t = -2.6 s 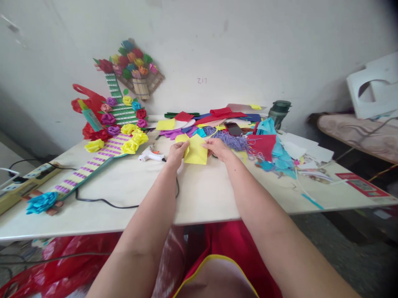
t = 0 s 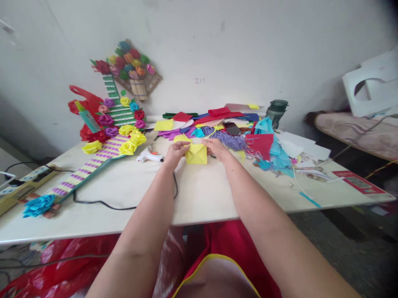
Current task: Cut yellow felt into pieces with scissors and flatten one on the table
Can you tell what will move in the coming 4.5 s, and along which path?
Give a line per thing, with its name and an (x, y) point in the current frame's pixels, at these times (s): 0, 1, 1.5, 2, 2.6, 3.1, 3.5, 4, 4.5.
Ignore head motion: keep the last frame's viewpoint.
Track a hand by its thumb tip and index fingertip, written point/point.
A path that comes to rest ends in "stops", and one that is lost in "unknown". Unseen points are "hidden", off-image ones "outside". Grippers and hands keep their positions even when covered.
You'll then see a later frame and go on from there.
flat yellow felt piece: (197, 153) (194, 154) (192, 150) (191, 146) (190, 148) (192, 147) (193, 146) (191, 144) (190, 144)
left hand: (191, 146)/(190, 144) (192, 146)/(184, 152) (185, 141)/(179, 149) unknown
right hand: (200, 139)/(201, 147) (196, 144)/(199, 147) (196, 142)/(194, 143) (195, 146)/(196, 136) (194, 152)/(197, 132) (200, 150)/(197, 132) (200, 143)/(196, 137) (202, 145)/(200, 138) (203, 151)/(198, 144)

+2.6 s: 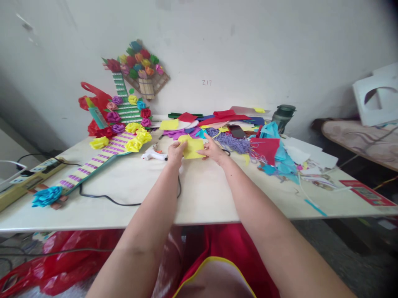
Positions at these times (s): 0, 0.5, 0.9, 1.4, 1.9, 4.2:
right hand: (198, 152)/(203, 133) (204, 151)/(203, 133) (205, 144)/(201, 138) (206, 146)/(205, 139) (207, 152)/(203, 144) (203, 143)/(204, 146)

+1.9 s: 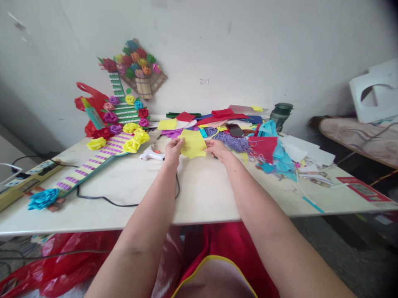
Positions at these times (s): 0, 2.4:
right hand: (205, 152)/(201, 144) (201, 142)/(202, 145)

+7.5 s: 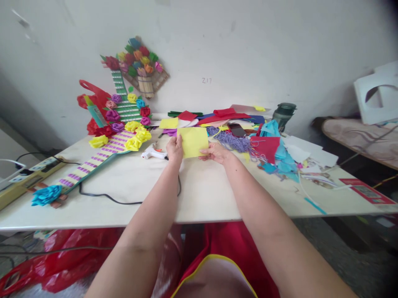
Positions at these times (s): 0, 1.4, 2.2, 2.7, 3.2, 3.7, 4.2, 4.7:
flat yellow felt piece: (194, 142) (203, 143) (209, 139) (210, 139) (210, 138) (208, 136) (214, 135) (215, 128)
creased yellow felt piece: hidden (188, 141) (188, 141) (188, 141) (188, 141) (191, 142) (189, 142) (196, 129)
white hot glue gun: (154, 152) (154, 152) (150, 151) (144, 154) (150, 154) stops
left hand: (179, 136)/(180, 144) (193, 139)/(190, 148) (171, 152)/(171, 150) (158, 159)/(162, 158) (177, 149)/(178, 146) (187, 150)/(186, 144) (186, 150)/(189, 143) (181, 136)/(186, 130)
right hand: (198, 150)/(198, 149) (210, 137)/(210, 138) (216, 135)/(217, 136) (220, 137)/(220, 136) (219, 136)/(218, 135) (220, 137)/(215, 136) (225, 137)/(219, 135) (228, 132)/(222, 127)

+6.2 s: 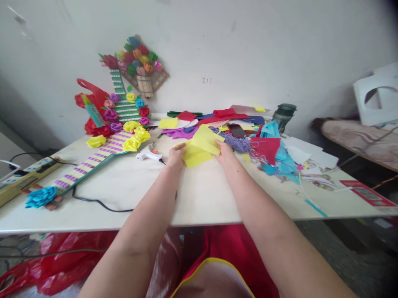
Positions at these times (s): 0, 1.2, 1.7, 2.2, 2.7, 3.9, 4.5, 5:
flat yellow felt piece: (207, 140) (199, 147) (214, 137) (223, 130) (222, 131) hidden (207, 147) (207, 153)
creased yellow felt piece: (195, 155) (193, 158) (195, 145) (201, 149) (203, 150) (202, 150) (191, 153) (194, 162)
left hand: (186, 152)/(185, 143) (193, 149)/(185, 140) (187, 142)/(187, 136) (191, 147)/(191, 138) (193, 151)/(190, 133) (192, 149)/(188, 131) (192, 150)/(183, 131) (191, 145)/(188, 140)
right hand: (215, 140)/(215, 136) (206, 145)/(206, 142) (223, 134)/(224, 133) (230, 131)/(231, 133) (232, 131)/(228, 131) unknown

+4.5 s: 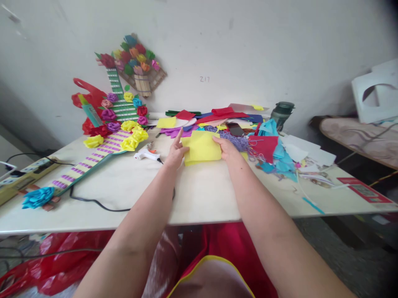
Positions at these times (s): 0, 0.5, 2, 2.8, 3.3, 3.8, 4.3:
flat yellow felt piece: (205, 146) (205, 152) (205, 161) (206, 161) (205, 164) (205, 164) (204, 167)
creased yellow felt piece: (188, 152) (192, 161) (192, 164) (192, 163) (191, 166) (190, 166) (188, 170)
left hand: (190, 149)/(181, 130) (188, 144)/(186, 140) (196, 151)/(194, 153) stops
right hand: (212, 136)/(211, 136) (208, 141)/(210, 141) (203, 151)/(207, 150) (203, 150)/(208, 150) (201, 153)/(206, 153) (201, 154)/(207, 153) (199, 156)/(206, 155)

